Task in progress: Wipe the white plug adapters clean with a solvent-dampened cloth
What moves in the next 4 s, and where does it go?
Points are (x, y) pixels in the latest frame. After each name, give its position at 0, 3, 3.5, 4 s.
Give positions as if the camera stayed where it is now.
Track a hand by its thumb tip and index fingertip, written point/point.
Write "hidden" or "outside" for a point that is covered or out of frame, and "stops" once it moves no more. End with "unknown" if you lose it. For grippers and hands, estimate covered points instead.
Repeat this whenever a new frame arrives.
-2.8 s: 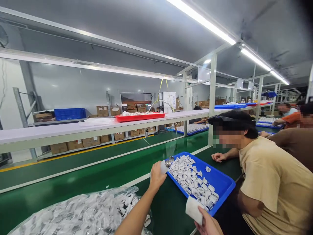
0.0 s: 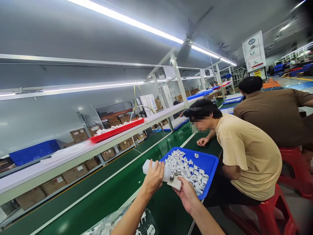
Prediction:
translucent solvent bottle with metal cap: (159, 171) (151, 177) stops
white cleaning cloth: (175, 183) hidden (178, 223) (181, 227)
left hand: (160, 179)/(164, 162) outside/(169, 211) (176, 233)/(179, 224) outside/(180, 227)

